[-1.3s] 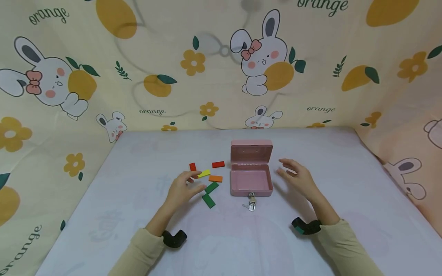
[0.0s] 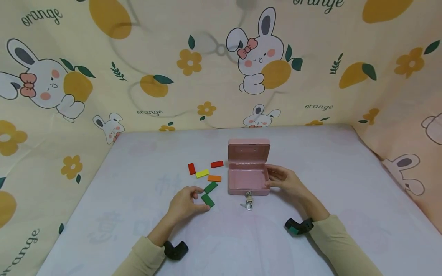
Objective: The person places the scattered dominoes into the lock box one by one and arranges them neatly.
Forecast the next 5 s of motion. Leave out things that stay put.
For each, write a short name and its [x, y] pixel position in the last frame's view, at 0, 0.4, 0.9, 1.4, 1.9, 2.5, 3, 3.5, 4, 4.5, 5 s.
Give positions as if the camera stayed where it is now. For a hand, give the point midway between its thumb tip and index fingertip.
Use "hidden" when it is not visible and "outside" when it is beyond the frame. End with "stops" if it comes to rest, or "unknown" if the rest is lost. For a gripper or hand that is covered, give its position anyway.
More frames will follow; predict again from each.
green domino: [208, 200] [208, 200] [207, 199] [206, 199] [208, 190] [219, 183] [227, 179] [236, 175] [243, 174] [248, 173] [253, 173]
left hand: [211, 200] [211, 201] [211, 200] [209, 200] [211, 191] [223, 185] [231, 179] [238, 175] [246, 174] [251, 174] [256, 174]

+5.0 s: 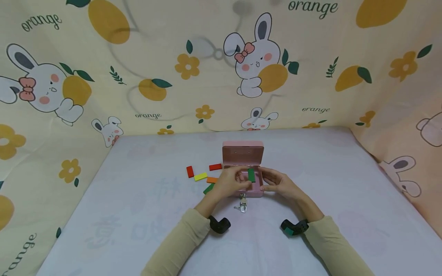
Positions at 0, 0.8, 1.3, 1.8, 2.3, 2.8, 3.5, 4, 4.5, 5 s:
left hand: [254, 176] [259, 179] [259, 180] [260, 180] [260, 180] [260, 179] [259, 176] [253, 175] [248, 174] [239, 174]

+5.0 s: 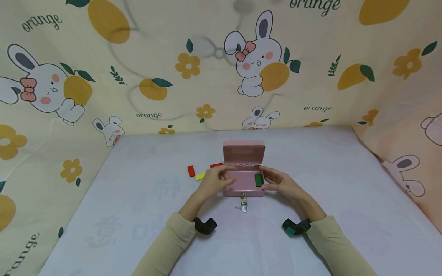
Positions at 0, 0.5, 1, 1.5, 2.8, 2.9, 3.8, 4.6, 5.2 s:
left hand: [240, 174] [230, 174] [222, 175] [215, 174] [204, 170] [203, 169] [198, 170] [195, 171] [195, 172]

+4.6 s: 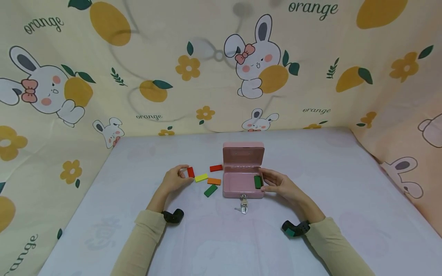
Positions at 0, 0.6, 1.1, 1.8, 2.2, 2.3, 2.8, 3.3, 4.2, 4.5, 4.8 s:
red domino: [191, 172] [191, 173] [191, 172] [192, 172] [195, 172] [196, 172] [204, 171] [209, 171] [215, 173] [218, 174] [221, 174]
left hand: [194, 173] [194, 174] [194, 173] [196, 173] [198, 172] [199, 172] [208, 172] [213, 172] [219, 174] [222, 175] [224, 175]

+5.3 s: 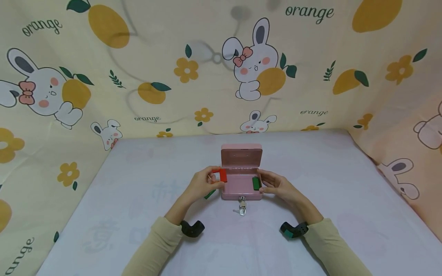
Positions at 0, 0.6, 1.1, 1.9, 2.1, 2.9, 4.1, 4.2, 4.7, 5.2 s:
red domino: [223, 176] [229, 177] [235, 178] [242, 178] [244, 178] [249, 179] [250, 181] stops
left hand: [227, 176] [233, 178] [239, 179] [246, 179] [248, 179] [253, 180] stops

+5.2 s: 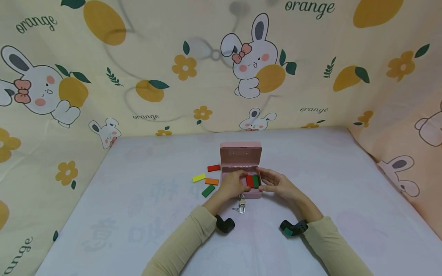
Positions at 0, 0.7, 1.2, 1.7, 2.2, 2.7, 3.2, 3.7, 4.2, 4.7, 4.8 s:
left hand: [254, 181] [254, 181] [254, 178] [253, 179] [248, 179] [241, 180] [234, 181] [228, 183] [223, 188] [219, 190] [218, 191]

